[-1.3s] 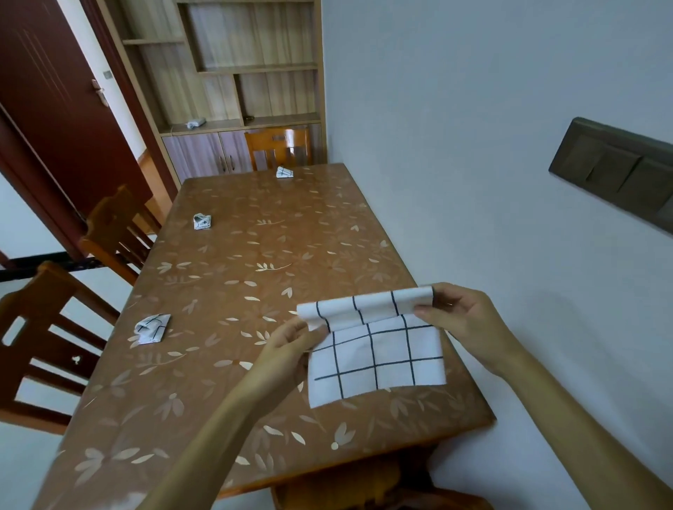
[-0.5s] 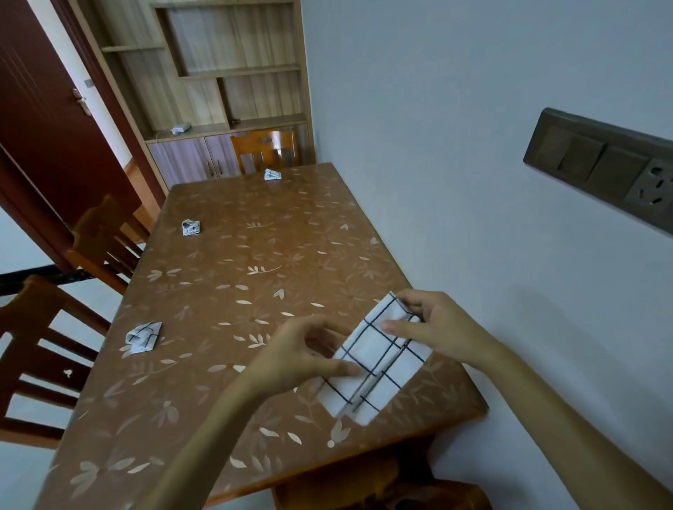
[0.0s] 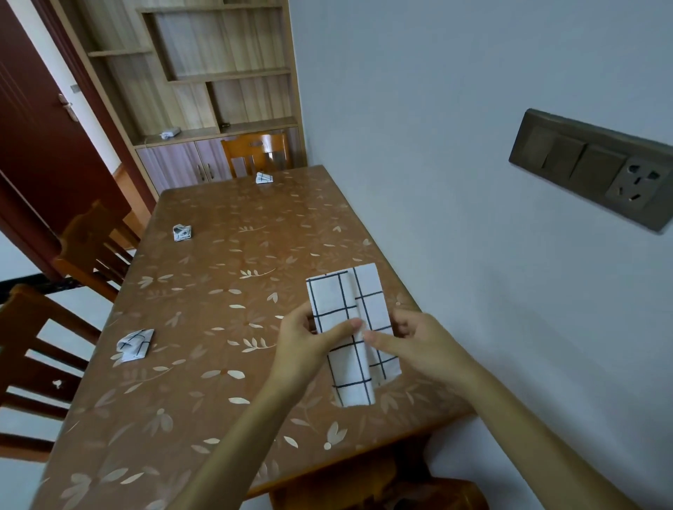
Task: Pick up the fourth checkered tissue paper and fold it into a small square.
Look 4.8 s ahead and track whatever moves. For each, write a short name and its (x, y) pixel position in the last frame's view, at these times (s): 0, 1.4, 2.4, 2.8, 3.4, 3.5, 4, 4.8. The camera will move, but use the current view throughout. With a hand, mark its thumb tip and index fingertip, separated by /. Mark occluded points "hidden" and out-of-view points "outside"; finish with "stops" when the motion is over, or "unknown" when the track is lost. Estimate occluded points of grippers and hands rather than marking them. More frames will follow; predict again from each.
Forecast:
white checkered tissue: (352, 332) (342, 325) (370, 331) (367, 357) (360, 338) (357, 338) (358, 356) (325, 389)
left hand: (356, 323)/(348, 306) (346, 271)/(348, 286) (375, 324)/(376, 310) (347, 329)/(358, 321) (351, 331)/(355, 322) (357, 341)/(353, 321) (330, 331)/(347, 330) (327, 384)/(311, 369)
right hand: (358, 333)/(360, 323) (351, 330)/(351, 357) (383, 312)/(372, 311) (388, 327)/(369, 322) (354, 324)/(352, 321) (354, 323)/(352, 315) (375, 330)/(363, 336) (332, 375)/(327, 381)

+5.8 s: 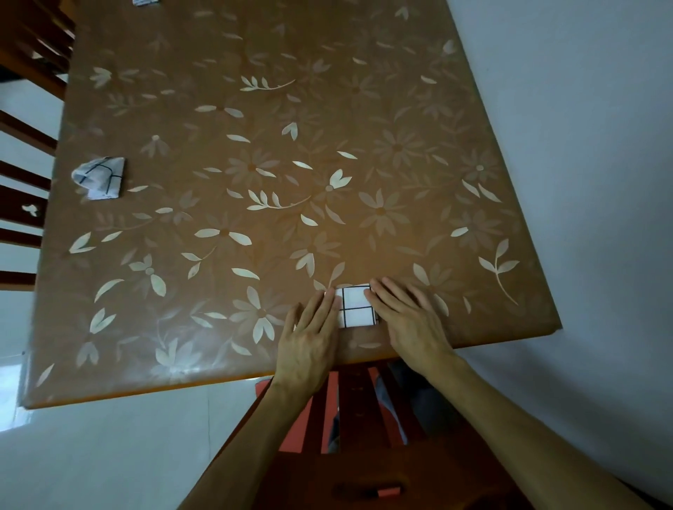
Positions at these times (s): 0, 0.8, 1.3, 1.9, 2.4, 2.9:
white checkered tissue: (356, 306) (356, 327) (357, 342) (342, 313) stops
left hand: (330, 329)/(332, 299) (336, 344)/(335, 331) (346, 359)/(345, 339) (332, 342)/(326, 314) (320, 371)/(321, 344) outside/(238, 482)
right hand: (390, 316)/(371, 293) (370, 334)/(370, 313) (366, 368)/(362, 333) (356, 332)/(357, 296) (377, 364)/(376, 328) outside/(310, 476)

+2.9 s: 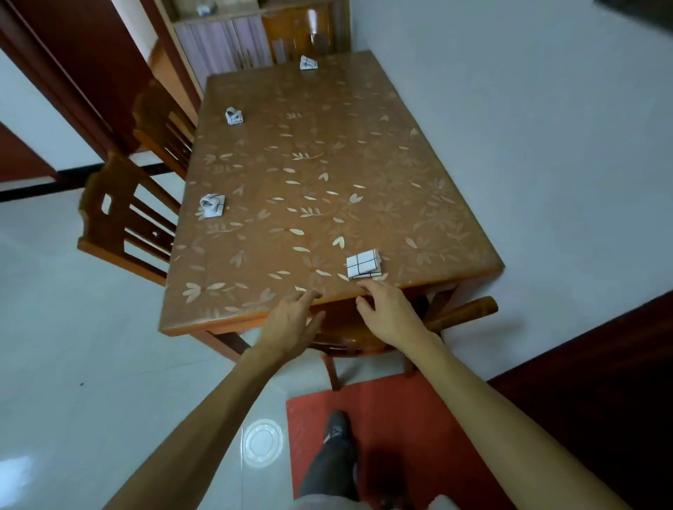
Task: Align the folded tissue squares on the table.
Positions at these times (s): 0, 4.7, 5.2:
left hand: (323, 310)/(321, 294) (187, 213)/(192, 207) (132, 201)/(138, 199)
right hand: (360, 296)/(358, 279) (211, 211)/(212, 195) (157, 202)/(166, 199)

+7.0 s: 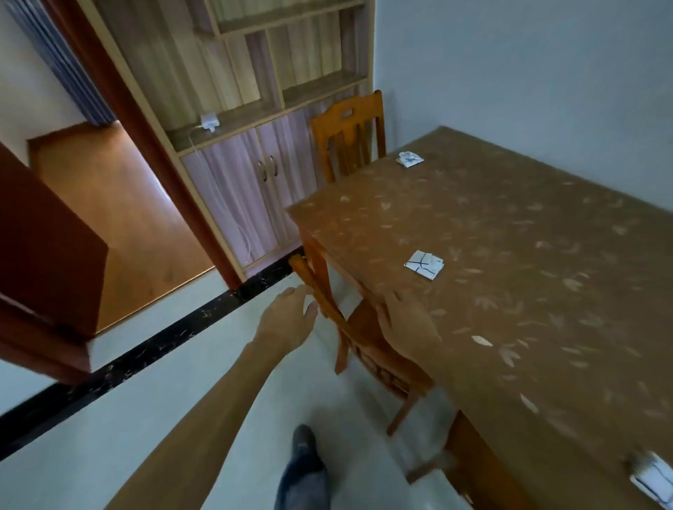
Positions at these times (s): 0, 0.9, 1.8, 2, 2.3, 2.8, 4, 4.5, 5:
white checkered tissue: (425, 264) (425, 264) (420, 268) (425, 259) (408, 271) (403, 275) stops
left hand: (315, 301)/(314, 293) (370, 249)/(375, 247) (418, 264)/(419, 253) (433, 247)/(423, 250) (402, 269)/(407, 266) (384, 288)/(398, 275) (224, 228)/(232, 224) (194, 209)/(199, 203) (253, 151)/(259, 150)
right hand: (382, 304)/(383, 298) (409, 266)/(414, 263) (426, 272)/(436, 266) (434, 271)/(435, 260) (407, 274)/(411, 273) (391, 291)/(399, 280) (252, 228)/(262, 226) (227, 209)/(231, 204) (275, 153)/(279, 150)

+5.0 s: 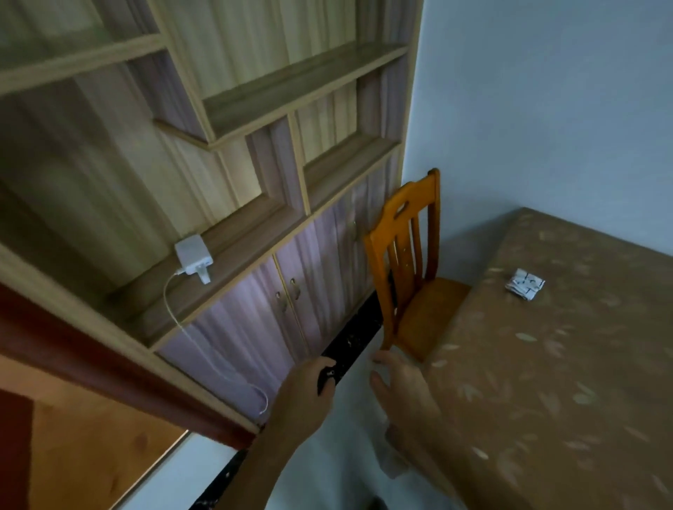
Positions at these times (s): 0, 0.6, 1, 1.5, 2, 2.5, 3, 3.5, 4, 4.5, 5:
white checkered tissue: (525, 284) (525, 284) (525, 284) (525, 284) (527, 283) (518, 282) (530, 269) (507, 280) (505, 276) (500, 273) (497, 266)
left hand: (331, 378)/(335, 362) (361, 266)/(370, 260) (413, 257)/(423, 253) (493, 261)/(503, 260) (510, 276)/(528, 278) (493, 282)/(515, 280) (519, 266)/(527, 263) (485, 272)/(499, 277) (485, 265)/(506, 272) (482, 275)/(498, 275) (464, 268)/(478, 264)
right hand: (374, 372)/(371, 354) (388, 276)/(390, 269) (433, 274)/(440, 270) (506, 266)/(507, 261) (500, 279)/(512, 291) (507, 283)/(520, 288) (536, 266)/(535, 277) (487, 282)/(493, 283) (477, 282)/(489, 286) (479, 289)/(493, 284) (487, 278)/(492, 279)

